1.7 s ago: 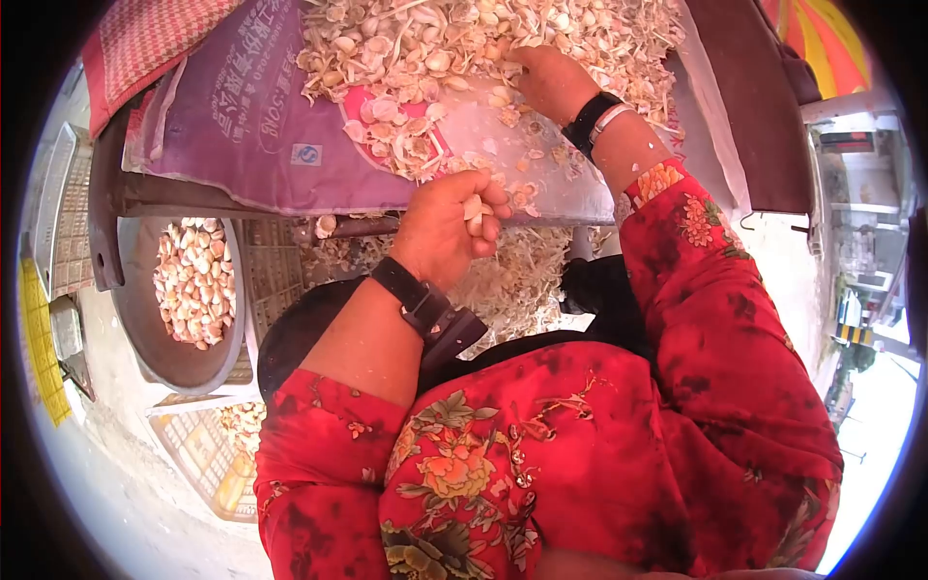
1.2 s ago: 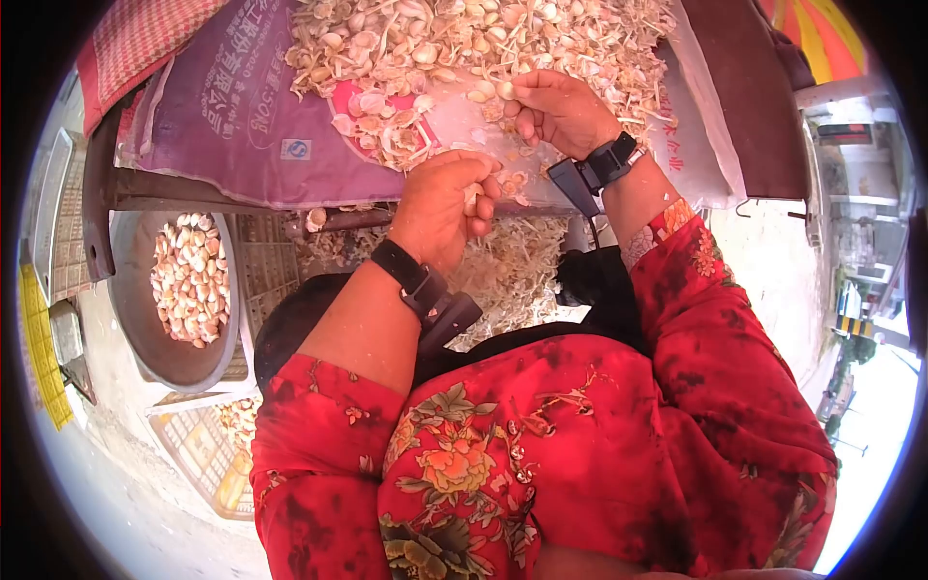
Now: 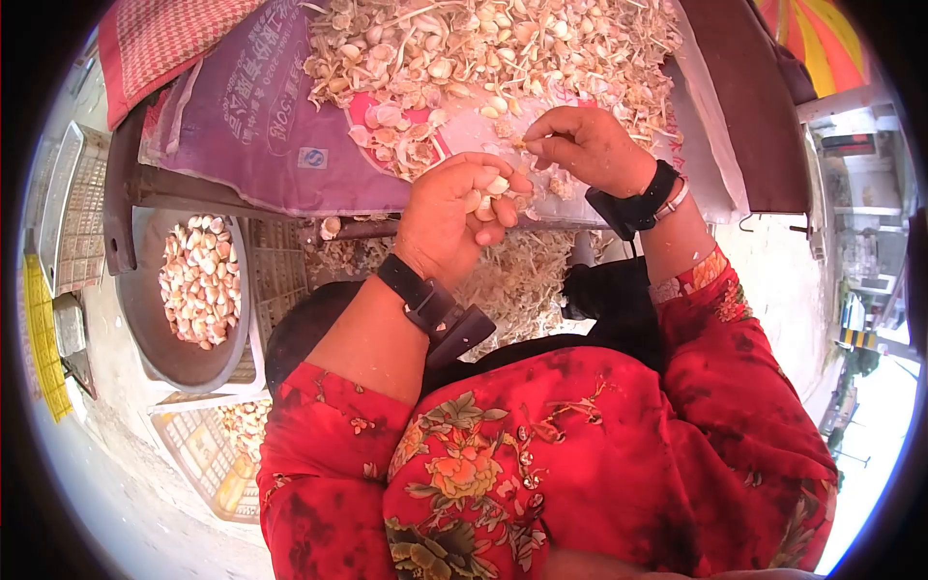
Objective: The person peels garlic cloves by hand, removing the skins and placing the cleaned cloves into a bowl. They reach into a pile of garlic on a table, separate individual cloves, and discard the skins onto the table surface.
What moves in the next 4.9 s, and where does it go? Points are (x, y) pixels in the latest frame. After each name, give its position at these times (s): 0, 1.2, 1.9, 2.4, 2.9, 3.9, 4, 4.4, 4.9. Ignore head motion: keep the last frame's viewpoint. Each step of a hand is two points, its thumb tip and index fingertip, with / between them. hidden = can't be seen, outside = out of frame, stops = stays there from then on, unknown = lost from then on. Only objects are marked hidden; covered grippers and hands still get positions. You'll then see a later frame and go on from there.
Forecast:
handful of peeled garlic cloves: (487, 197) (467, 210) (458, 209) (464, 213) (466, 210) (484, 217) (485, 217) (482, 220) (481, 245)
unpeeled garlic clove: hidden hidden hidden hidden hidden hidden hidden (620, 332) (513, 199)
left hand: (489, 163)/(503, 168) (467, 173)/(482, 198) (454, 170)/(478, 182) (469, 177)/(484, 185) (470, 170)/(486, 182) (493, 178)/(508, 194) (495, 179)/(509, 193) (492, 179)/(510, 192) (502, 196)/(507, 199)
right hand: (538, 149)/(526, 137) (494, 168)/(484, 168) (483, 112)/(473, 110) (441, 81)/(442, 78) (470, 100)/(461, 93) (657, 579)/outside (667, 563)/outside (681, 314)/(633, 296) (537, 180)/(514, 184)

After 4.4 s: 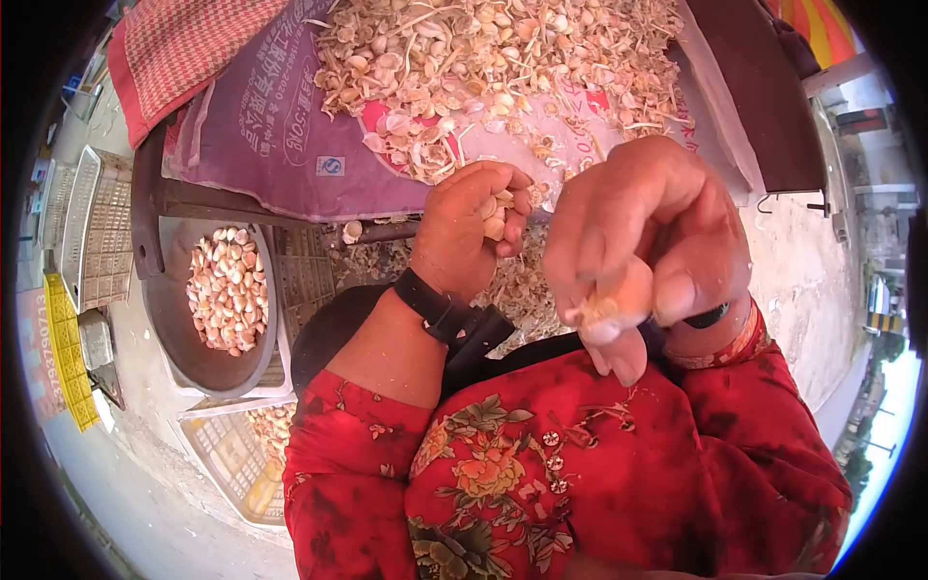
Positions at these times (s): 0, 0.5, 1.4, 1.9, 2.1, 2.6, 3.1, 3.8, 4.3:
handful of peeled garlic cloves: (494, 215) (494, 239) (325, 291) hidden hidden hidden hidden hidden hidden
unpeeled garlic clove: (612, 304) (523, 192) hidden hidden hidden hidden hidden hidden hidden
left hand: (501, 174)/(520, 186) (511, 190)/(517, 193) (300, 257)/(331, 247) (193, 326)/(206, 305) (181, 328)/(189, 314) (463, 159)/(485, 165) (478, 154)/(493, 160) (496, 147)/(526, 165) (493, 158)/(511, 172)
right hand: (676, 285)/(620, 267) (544, 172)/(523, 178) (505, 293)/(491, 275) (537, 315)/(531, 305) (544, 315)/(538, 305) (582, 183)/(575, 183) (528, 104)/(522, 95) (529, 130)/(514, 126) (515, 117)/(509, 110)

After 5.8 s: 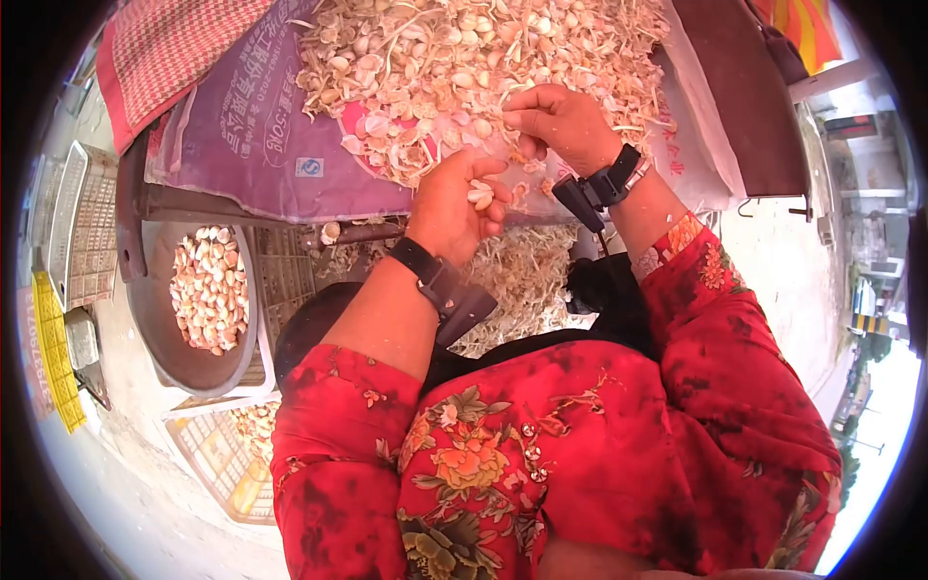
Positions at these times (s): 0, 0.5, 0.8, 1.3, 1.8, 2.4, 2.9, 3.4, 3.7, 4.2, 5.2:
left hand: (474, 152)/(499, 172) (481, 162)/(489, 168) (477, 169)/(487, 168) (471, 159)/(486, 166) (477, 156)/(480, 179) (477, 156)/(480, 180) (481, 157)/(485, 180) (482, 150)/(500, 163) (479, 149)/(499, 164) (476, 143)/(496, 160) (542, 212)/(552, 218)
right hand: (512, 116)/(507, 116) (468, 116)/(460, 104) (537, 71)/(533, 58) (504, 120)/(490, 107) (508, 76)/(493, 69) (499, 70)/(497, 68) (489, 97)/(478, 86) (518, 114)/(506, 109) (505, 93)/(494, 83) (485, 79)/(488, 82) (547, 170)/(540, 191)

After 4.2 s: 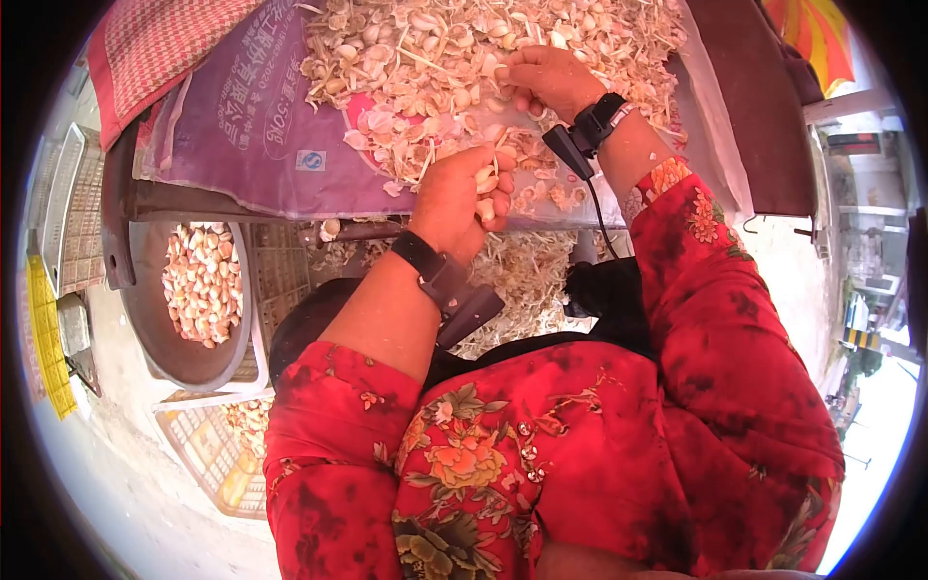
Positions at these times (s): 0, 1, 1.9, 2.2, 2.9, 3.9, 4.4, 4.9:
handful of peeled garlic cloves: (486, 190) hidden (512, 243) (514, 250) (510, 242) (515, 243) (516, 236) (527, 254)
left hand: (488, 145)/(508, 164) (553, 220)/(562, 227) (534, 211)/(547, 217) (542, 210)/(556, 225) (528, 198)/(542, 217) (532, 205)/(543, 225) (523, 188)/(540, 215) (545, 222)/(553, 239)
right hand: (500, 77)/(501, 80) (561, 178)/(551, 198) (529, 100)/(523, 93) (520, 130)/(509, 123) (527, 142)/(522, 131) (517, 155)/(504, 144) (553, 167)/(548, 162) (490, 156)/(485, 145)

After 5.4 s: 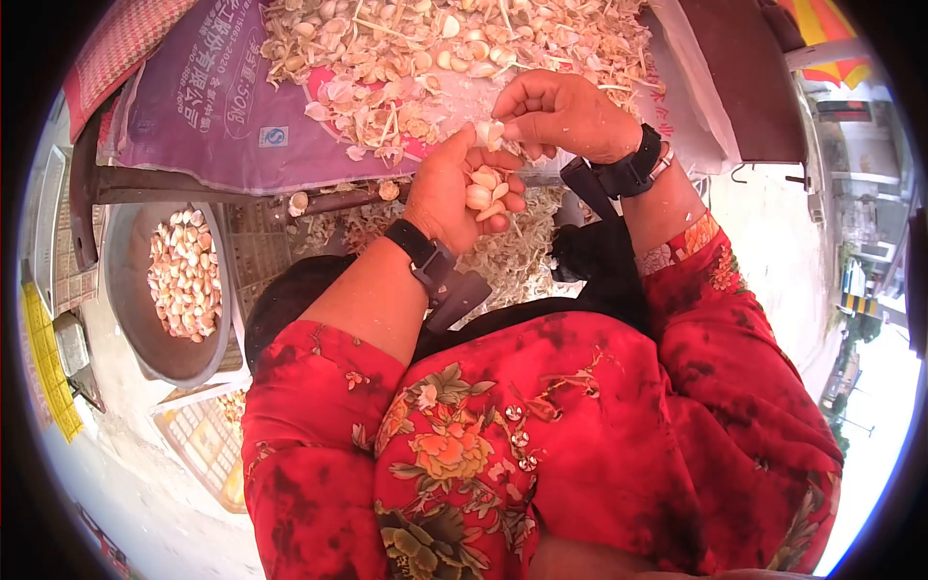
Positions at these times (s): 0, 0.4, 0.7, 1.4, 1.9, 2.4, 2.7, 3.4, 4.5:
handful of peeled garlic cloves: (486, 193) (464, 197) (246, 402) hidden hidden hidden hidden hidden hidden
handful of peeled garlic cloves: hidden hidden hidden (505, 186) (479, 187) (456, 187) (460, 188) (476, 209) (485, 202)
left hand: (474, 133)/(512, 165) (460, 141)/(495, 162) (199, 379)/(234, 392) (360, 201)/(406, 201) (483, 189)/(494, 216) (453, 156)/(486, 169) (456, 143)/(492, 161) (491, 179)/(505, 179) (503, 163)/(512, 177)
right hand: (510, 128)/(502, 119) (559, 116)/(554, 113) (530, 115)/(523, 102) (524, 186)/(510, 183) (492, 224)/(494, 221) (521, 179)/(517, 168) (509, 115)/(506, 109) (674, 165)/(670, 158) (507, 177)/(502, 153)

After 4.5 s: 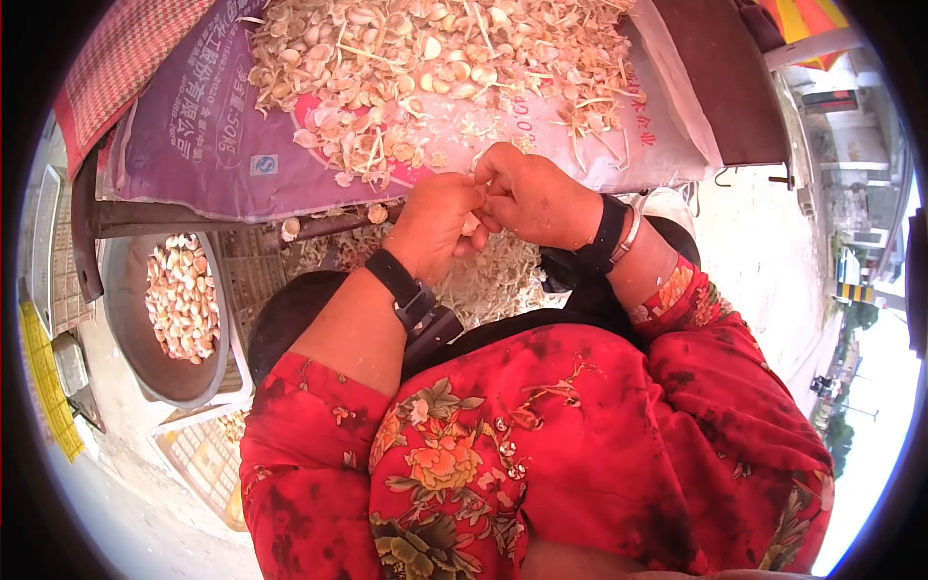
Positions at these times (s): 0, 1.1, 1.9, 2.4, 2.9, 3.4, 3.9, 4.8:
handful of peeled garlic cloves: (470, 223) (455, 196) (459, 198) (464, 205) (455, 231) (449, 215) (449, 202) (438, 196)
pinkish garlic clove: hidden hidden hidden (502, 168) (481, 200) (498, 188) hidden hidden
left hand: (486, 185)/(495, 198) (448, 146)/(473, 166) (453, 158)/(471, 176) (463, 170)/(490, 164) (484, 208)/(496, 194) (447, 153)/(488, 179) (444, 165)/(482, 169) (444, 164)/(472, 164)
right hand: (490, 198)/(484, 175) (506, 122)/(501, 117) (466, 177)/(471, 167) (524, 161)/(508, 158) (497, 192)/(476, 178) (510, 179)/(485, 178) outside (593, 506)/(558, 507)

